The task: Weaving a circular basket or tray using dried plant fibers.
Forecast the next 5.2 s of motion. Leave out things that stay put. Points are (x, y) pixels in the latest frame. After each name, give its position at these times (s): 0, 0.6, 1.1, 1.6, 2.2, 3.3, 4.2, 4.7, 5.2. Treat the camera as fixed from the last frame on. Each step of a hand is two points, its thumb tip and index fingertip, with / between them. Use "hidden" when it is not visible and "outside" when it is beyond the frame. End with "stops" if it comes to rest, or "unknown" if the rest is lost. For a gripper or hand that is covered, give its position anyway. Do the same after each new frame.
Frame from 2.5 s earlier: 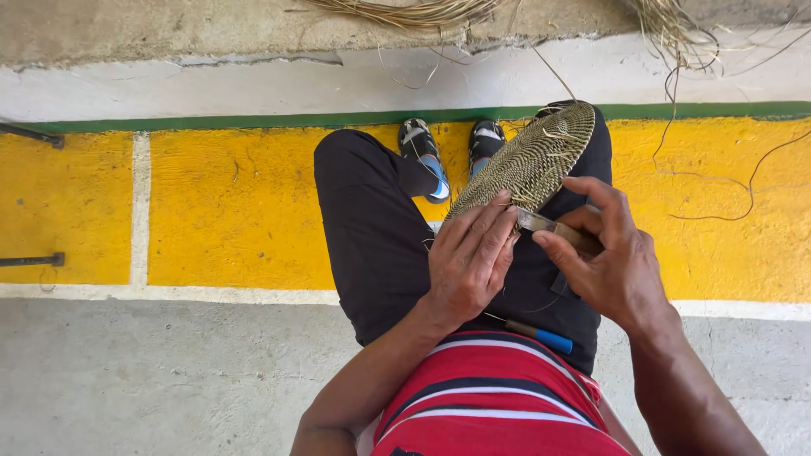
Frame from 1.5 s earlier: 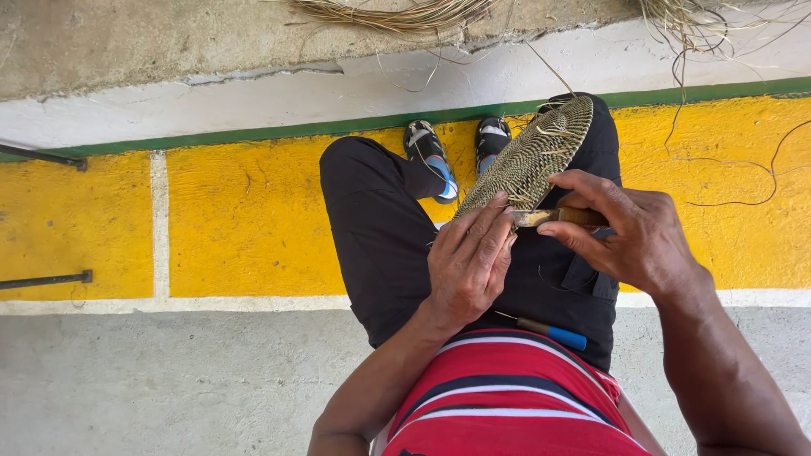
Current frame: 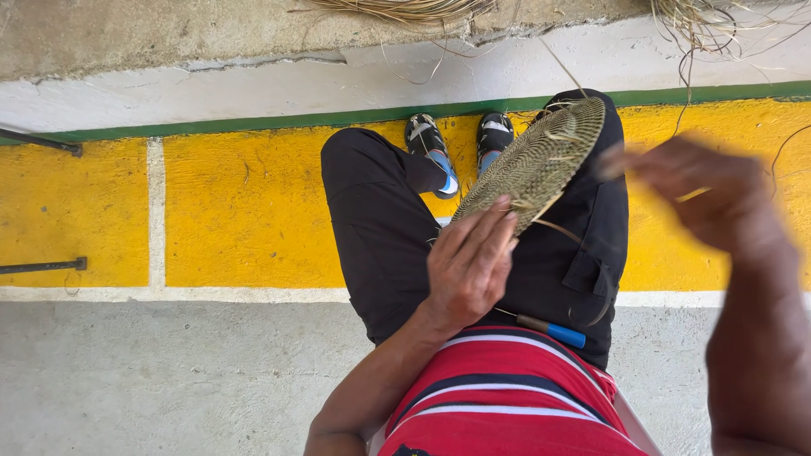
woven fiber tray: (530, 171) (524, 176) (523, 174) (527, 174) (526, 173) (527, 171) (523, 172) (511, 155) (504, 174)
wooden-handled knife: (646, 170) (572, 233) (581, 220) (588, 216) (599, 213) (588, 211) (602, 207) (603, 210) (773, 96)
left hand: (515, 240)/(514, 214) (514, 243)/(515, 213) (515, 242)/(514, 213) (518, 244)/(518, 215) (520, 244)/(521, 215) (513, 241)/(514, 213) (510, 242)/(511, 215) (484, 212)/(480, 185) (496, 239)/(486, 210)
right hand: (637, 192)/(623, 163) (556, 248)/(569, 183) (565, 241)/(569, 188) (577, 236)/(569, 190) (592, 230)/(570, 186) (567, 231)/(571, 188) (614, 198)/(594, 177) (561, 204)/(576, 174) (725, 74)/(688, 129)

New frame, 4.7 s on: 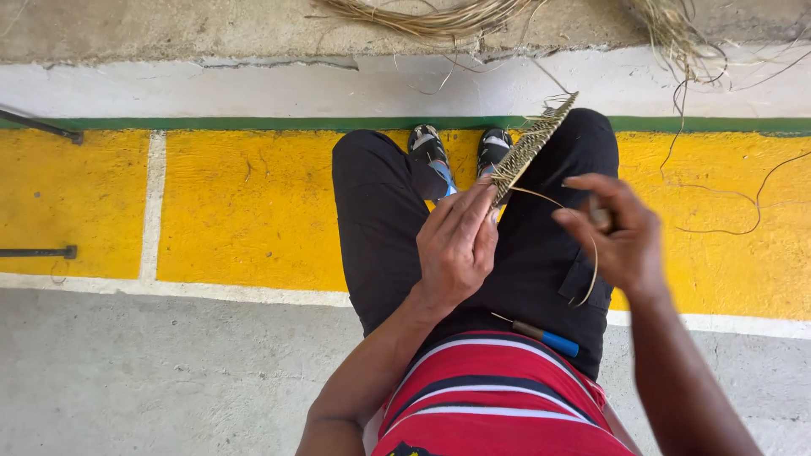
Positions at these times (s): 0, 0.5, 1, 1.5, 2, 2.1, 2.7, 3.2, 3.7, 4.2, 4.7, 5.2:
woven fiber tray: (522, 157) (515, 176) (511, 176) (536, 156) stops
wooden-handled knife: (602, 219) (777, 122) (788, 206) (716, 206) (652, 207) (647, 210) (648, 240) (645, 240) (716, 218) (626, 260) (654, 231) (639, 249)
left hand: (492, 212)/(491, 184) (502, 239)/(494, 209) (633, 234)/(629, 219) (587, 201)/(590, 222) (579, 211)/(579, 237) (580, 212)/(583, 238) (563, 228)/(558, 257) (561, 231)/(556, 259) (559, 237)/(552, 263) (565, 238)/(565, 256) (570, 242)/(568, 250) (562, 242)/(559, 245)
right hand: (563, 212)/(578, 184) (723, 93)/(688, 141) (704, 161)/(684, 192) (714, 193)/(671, 202) (623, 206)/(626, 181) (618, 211)/(620, 189) (606, 237)/(604, 212) (598, 240)/(598, 217) (667, 217)/(667, 200) (593, 251)/(583, 228) (622, 235)/(631, 196) (618, 260)/(608, 226)

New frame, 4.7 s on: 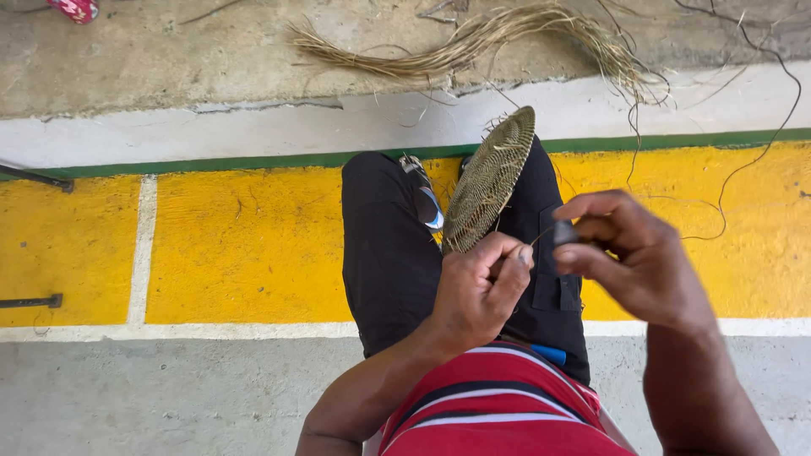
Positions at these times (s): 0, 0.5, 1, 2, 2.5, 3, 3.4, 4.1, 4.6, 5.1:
woven fiber tray: (489, 181) (489, 181) (452, 183) (415, 206) (423, 216) (433, 208) (435, 197) stops
wooden-handled knife: (577, 238) (570, 256) (540, 87) (513, 53) stops
left hand: (526, 260)/(527, 269) (519, 261)/(518, 264) (462, 302)/(470, 304) (567, 276)/(565, 240) (461, 178)/(462, 163) (473, 169)/(462, 166) (471, 149)/(481, 133) (468, 154)/(486, 141) (467, 157)/(487, 142) (465, 164)/(484, 146)
right hand: (572, 252)/(576, 218) (572, 275)/(560, 245) (539, 84)/(531, 87) (458, 247)/(456, 215) (501, 190)/(487, 173) (499, 131)/(502, 135) (583, 112)/(581, 115) (522, 178)/(540, 171) (490, 169)/(504, 169) (492, 170)/(493, 159)

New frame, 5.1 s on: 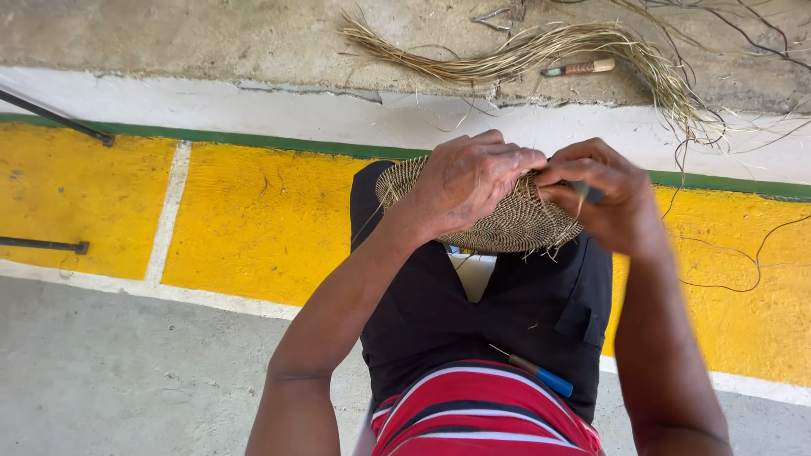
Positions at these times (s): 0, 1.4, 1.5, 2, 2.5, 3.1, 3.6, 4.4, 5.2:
left hand: (520, 173)/(543, 157) (515, 163)/(537, 152) (513, 160)/(532, 148) (514, 156)/(528, 145) (508, 155)/(528, 145) (511, 161)/(531, 145) (516, 179)/(539, 158) (521, 174)/(537, 160) (474, 172)/(487, 150)
right hand: (546, 184)/(551, 172) (543, 69)/(550, 94) (547, 71)/(550, 92) (576, 166)/(590, 152) (533, 171)/(543, 164) (530, 171)/(539, 161) (529, 156)/(518, 153) (523, 95)/(545, 129) (556, 194)/(553, 182)

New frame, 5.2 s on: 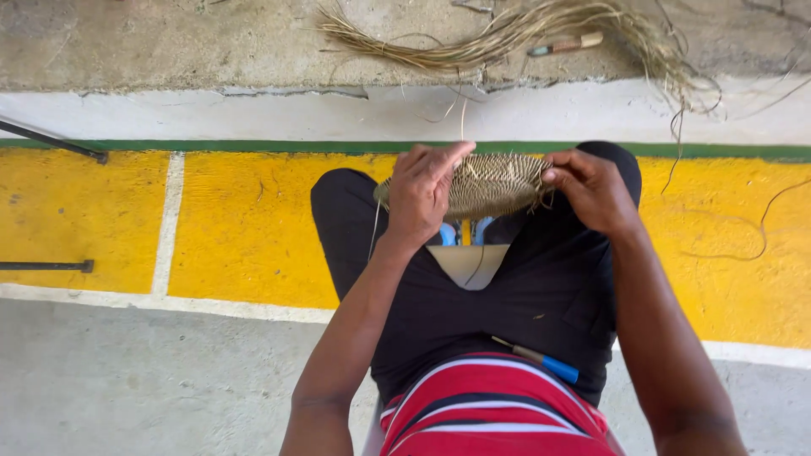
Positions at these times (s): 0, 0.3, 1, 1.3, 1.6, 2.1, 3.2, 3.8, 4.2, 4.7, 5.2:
woven fiber tray: (469, 187) (466, 194) (467, 198) (480, 194) (477, 195) (476, 192) (472, 199) (473, 200) stops
bunch of long dark vines: hidden hidden hidden hidden hidden (561, 2) (570, 44) (572, 38) (555, 37) (529, 33) (531, 33)
left hand: (458, 165)/(469, 143) (456, 183)/(464, 157) (460, 187)/(458, 173) (452, 184)/(449, 174) (416, 188)/(423, 183) (424, 195)/(428, 194) (413, 193)/(421, 205) (418, 193)/(425, 202) (419, 197)/(426, 205) (416, 198)/(424, 209) (424, 201)/(428, 206)
right hand: (547, 177)/(544, 165) (547, 184)/(544, 177) (547, 194)/(543, 187) (548, 192)/(545, 183) (572, 182)/(567, 173) (694, 29)/(681, 35) (723, 49)/(718, 46) (716, 39)/(707, 42) (696, 45)/(687, 47) (695, 47)/(682, 48) (692, 72)/(685, 60)

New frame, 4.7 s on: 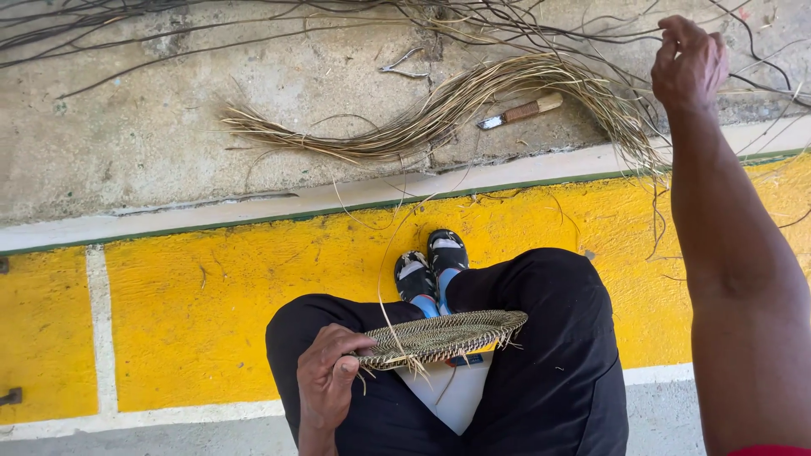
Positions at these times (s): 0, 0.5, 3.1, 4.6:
woven fiber tray: (428, 339) (434, 340) (442, 451) (442, 451)
bunch of long dark vines: (469, 18) (471, 20) hidden (400, 121)
left hand: (356, 358)/(371, 339) (367, 359)/(374, 341) (379, 273)/(375, 255) (421, 153)/(422, 132)
right hand: (674, 31)/(658, 32) (670, 65)/(662, 49) unknown

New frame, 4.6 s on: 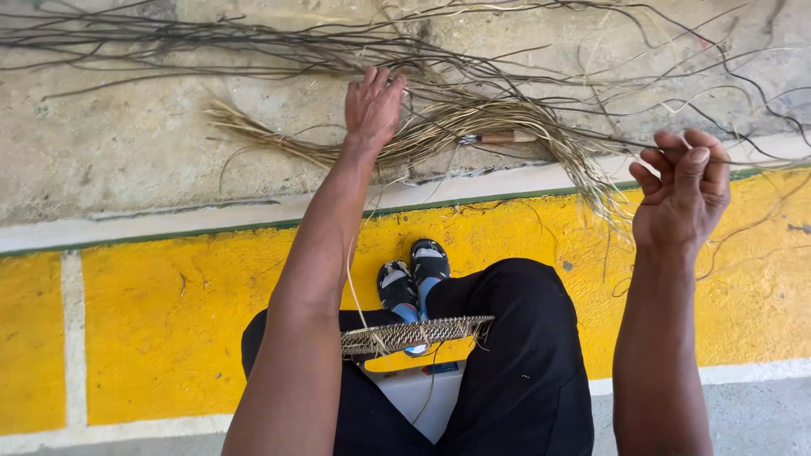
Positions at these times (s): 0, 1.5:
bunch of long dark vines: (380, 58) (361, 65)
left hand: (402, 97)/(402, 78) (385, 96)/(392, 72)
right hand: (702, 150)/(690, 138) outside/(545, 3)

